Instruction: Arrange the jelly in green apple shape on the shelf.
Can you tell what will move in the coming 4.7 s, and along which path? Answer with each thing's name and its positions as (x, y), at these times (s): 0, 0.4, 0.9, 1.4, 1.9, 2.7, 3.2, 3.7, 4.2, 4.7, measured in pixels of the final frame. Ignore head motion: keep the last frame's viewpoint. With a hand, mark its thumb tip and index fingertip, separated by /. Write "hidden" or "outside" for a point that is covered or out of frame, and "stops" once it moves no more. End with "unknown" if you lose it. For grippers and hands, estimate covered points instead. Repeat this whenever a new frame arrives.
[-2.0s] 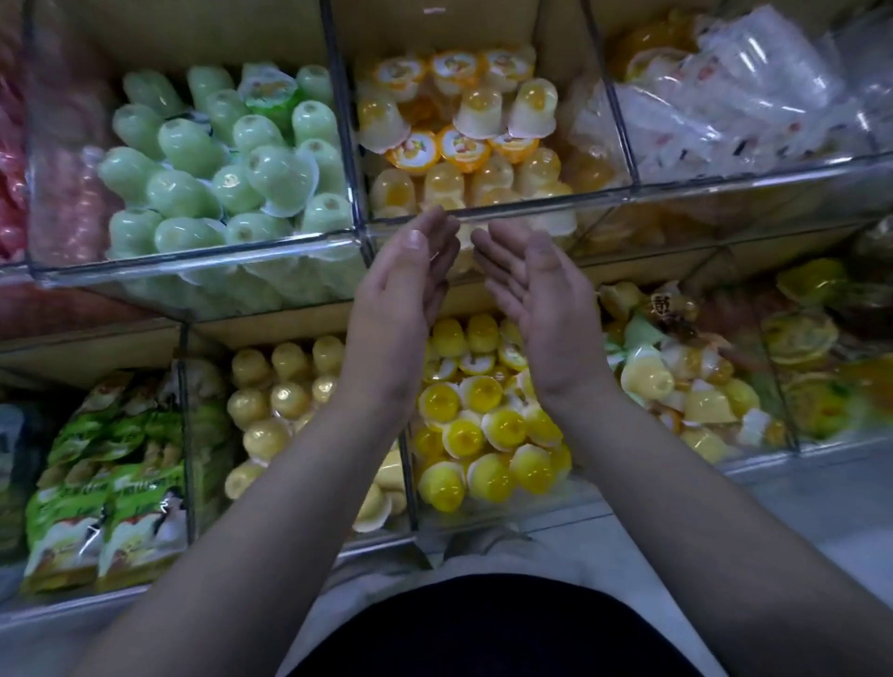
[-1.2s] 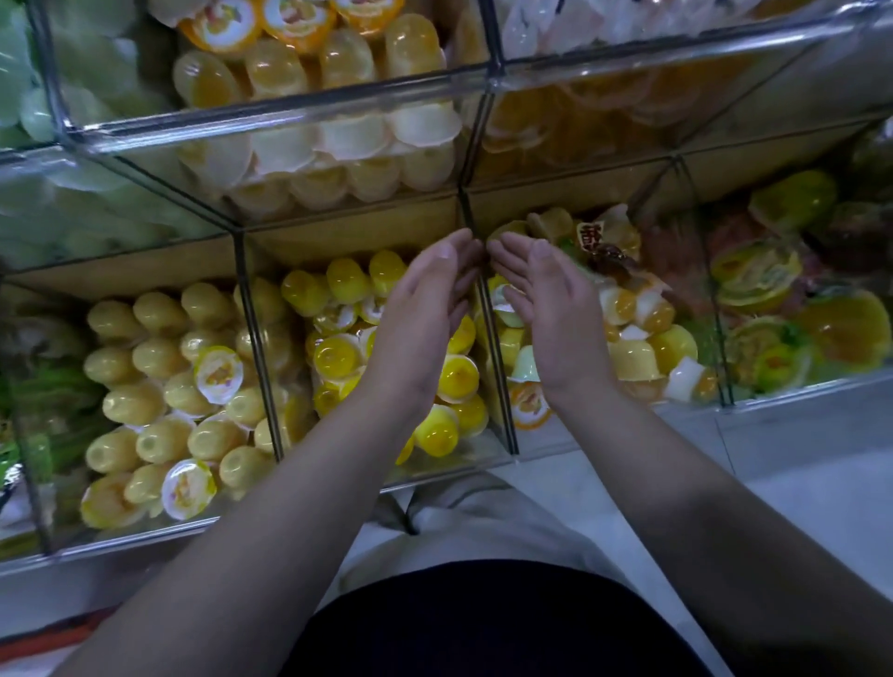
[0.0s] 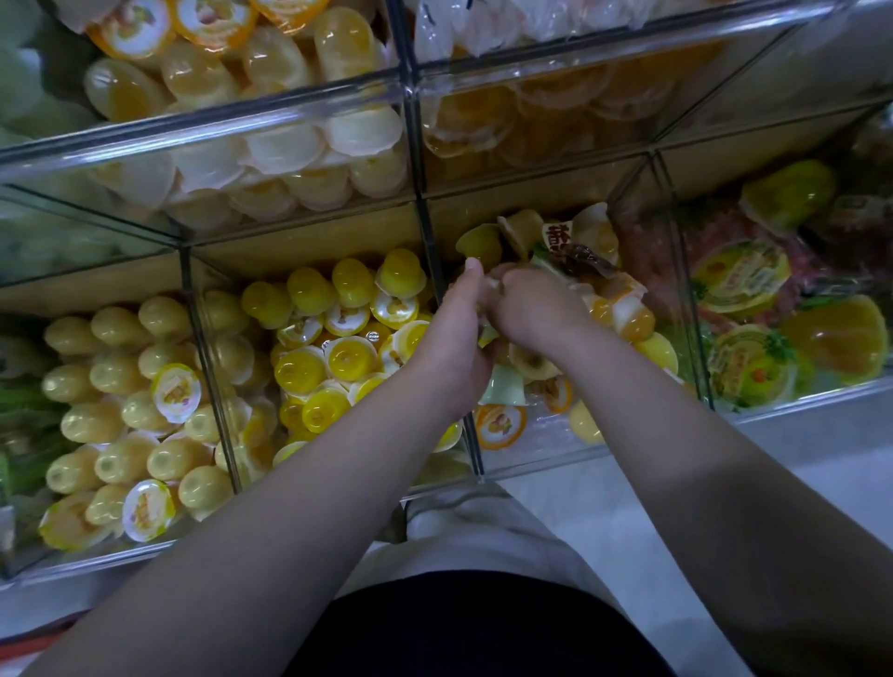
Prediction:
green apple-shaped jelly cup: (493, 289) (494, 294) (483, 296) (440, 300) (271, 322) outside outside outside outside outside
left hand: (475, 258)/(504, 268) (483, 272)/(503, 291) (452, 276)/(473, 282) (401, 297)/(424, 273) (232, 299)/(262, 273) outside outside outside outside outside
right hand: (468, 273)/(489, 272) (488, 315)/(492, 293) (510, 285)/(508, 297) (475, 269)/(465, 282) (296, 285)/(284, 279) outside outside outside outside outside

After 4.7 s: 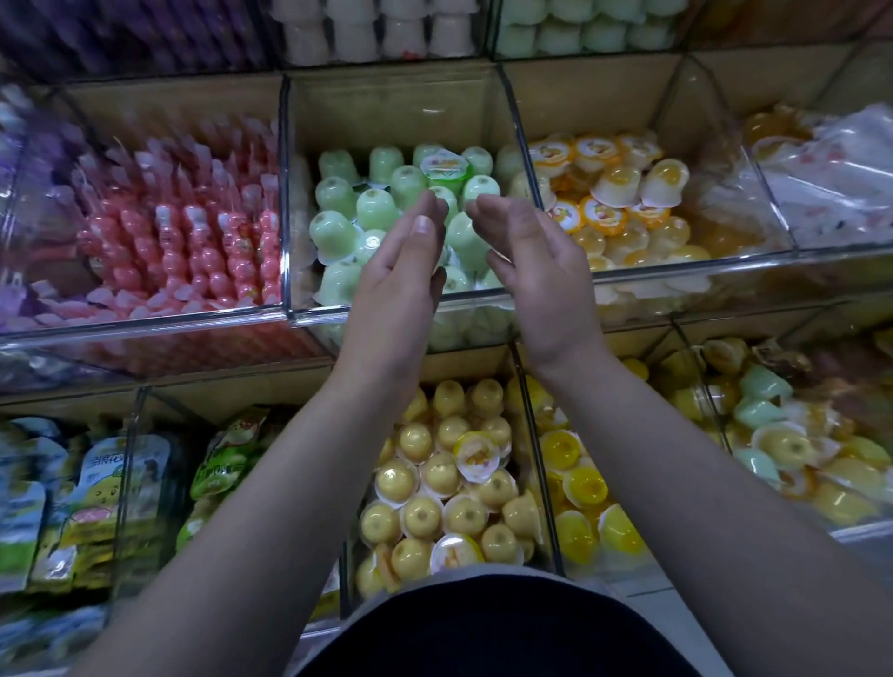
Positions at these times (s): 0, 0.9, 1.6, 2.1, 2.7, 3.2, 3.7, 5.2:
green apple-shaped jelly cup: (755, 466) (755, 466) (755, 466) (755, 466) (769, 462) (781, 459) (767, 457) (706, 366)
left hand: (420, 220)/(431, 191) (676, 267)/(682, 236) (753, 335)/(747, 313) (749, 380)/(738, 365) (773, 404)/(783, 422) (732, 401)/(752, 431) (759, 421)/(764, 426) (696, 370)/(689, 356)
right hand: (514, 206)/(474, 198) (788, 267)/(728, 256) (850, 337)/(804, 331) (797, 385)/(768, 381) (769, 411)/(753, 408) (794, 423)/(775, 392) (783, 450)/(744, 404) (694, 368)/(701, 356)

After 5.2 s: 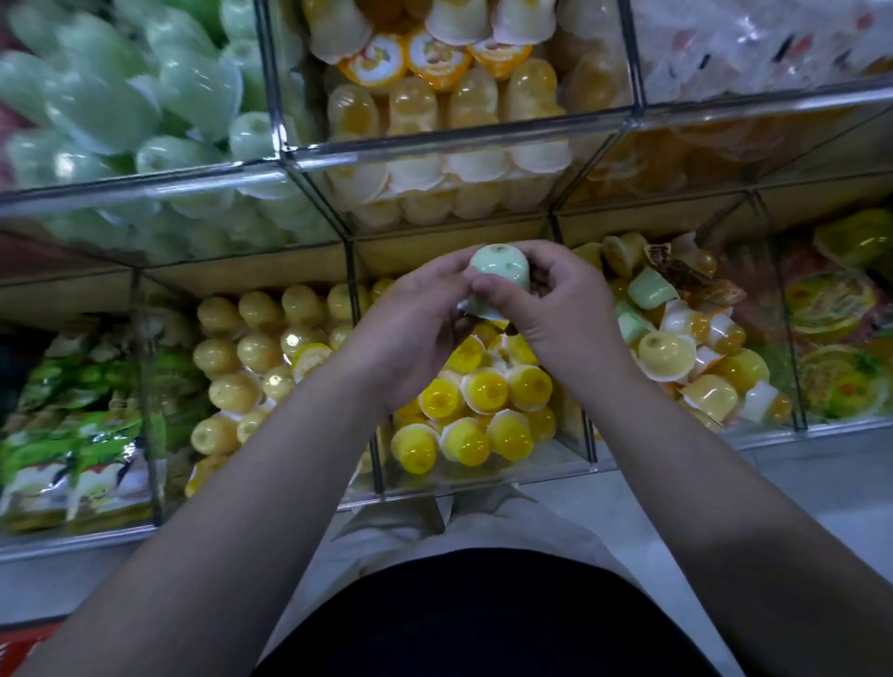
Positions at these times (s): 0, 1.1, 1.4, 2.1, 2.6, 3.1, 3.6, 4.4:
green apple-shaped jelly cup: (498, 274) (100, 58) outside (19, 109) (4, 128) stops
left hand: (485, 280)/(501, 260) (87, 70)/(92, 27) outside outside outside outside (13, 64)/(101, 23) (462, 112)/(510, 81)
right hand: (465, 278)/(489, 261) (41, 57)/(94, 13) outside (31, 152)/outside outside outside (140, 39)/(135, 16) (595, 116)/(546, 99)

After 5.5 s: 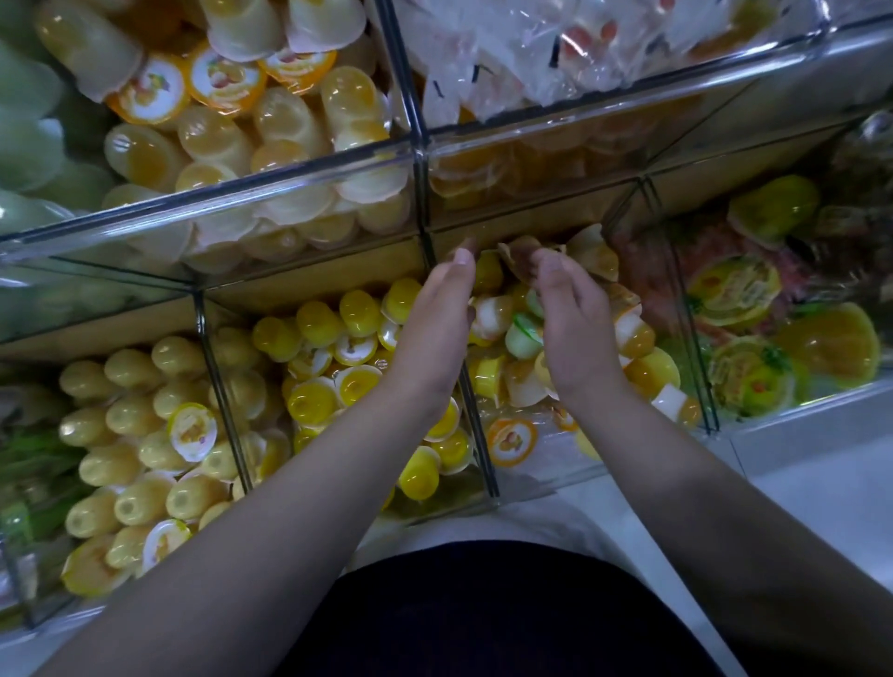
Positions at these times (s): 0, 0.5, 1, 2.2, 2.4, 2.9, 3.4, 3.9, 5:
green apple-shaped jelly cup: (525, 335) (525, 335) hidden (376, 300) (286, 302) (21, 276) outside outside outside
left hand: (466, 249)/(478, 236) (489, 272)/(483, 273) (496, 273)/(510, 292) (328, 295)/(352, 280) (219, 304)/(249, 277) outside outside outside outside
right hand: (541, 255)/(518, 249) (529, 287)/(524, 305) (530, 351)/(511, 324) (336, 342)/(356, 272) (215, 356)/(238, 274) outside outside outside outside

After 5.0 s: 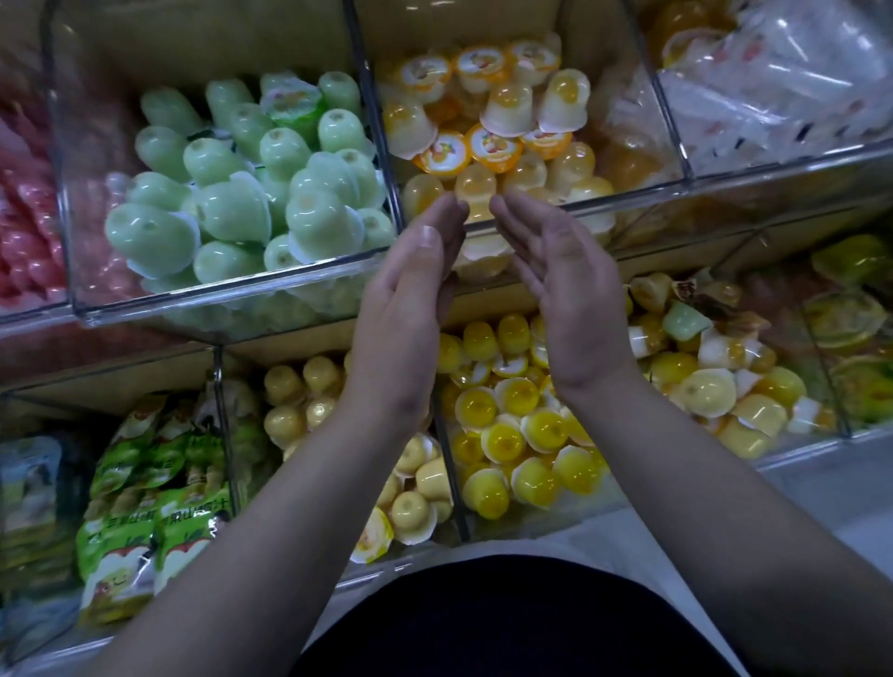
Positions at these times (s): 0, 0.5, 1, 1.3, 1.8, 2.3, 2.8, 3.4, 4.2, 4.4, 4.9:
green apple-shaped jelly cup: (685, 322) (685, 322) (684, 322) (683, 322) (681, 322) (677, 320) (666, 305) (592, 298) (377, 240) (318, 207) (270, 94)
left hand: (429, 232)/(461, 192) (590, 246)/(620, 222) (637, 246)/(673, 238) (647, 249)/(674, 248) (650, 283)/(662, 296) (643, 285)/(657, 296) (637, 309)/(651, 297) (565, 299)/(569, 272) (390, 264)/(373, 198) (342, 234)/(324, 167) (308, 135)/(280, 63)
right hand: (551, 218)/(505, 191) (694, 240)/(638, 225) (733, 244)/(699, 234) (711, 270)/(690, 273) (668, 330)/(666, 298) (664, 337)/(663, 299) (651, 308)/(650, 285) (563, 334)/(572, 272) (391, 263)/(401, 200) (346, 231)/(356, 167) (321, 137)/(322, 61)

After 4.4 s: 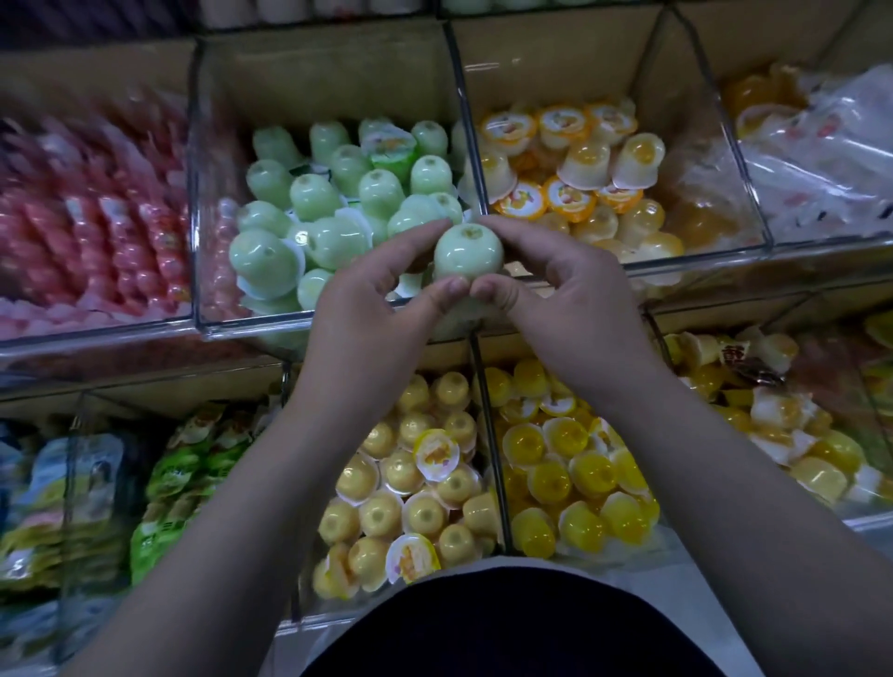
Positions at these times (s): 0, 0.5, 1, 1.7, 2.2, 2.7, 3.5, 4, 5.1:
green apple-shaped jelly cup: (467, 257) (421, 149) (399, 128) (385, 134) stops
green apple-shaped jelly cup: (417, 218) (417, 218) (417, 218) (417, 218) (417, 218) (417, 218) (407, 214) (404, 223) (398, 222)
left hand: (461, 276)/(447, 214) (429, 184)/(412, 121) (404, 168)/(395, 115) (379, 218)/(401, 184) (394, 236)/(408, 204) (385, 233)/(403, 209) (383, 192)/(377, 162) (372, 204)/(376, 189) (375, 244)/(380, 216)
right hand: (467, 274)/(473, 216) (439, 186)/(445, 120) (420, 171)/(411, 114) (445, 215)/(420, 180) (438, 221)/(399, 199) (441, 210)/(400, 201) (406, 225)/(408, 184) (414, 233)/(387, 201) (417, 228)/(404, 204)

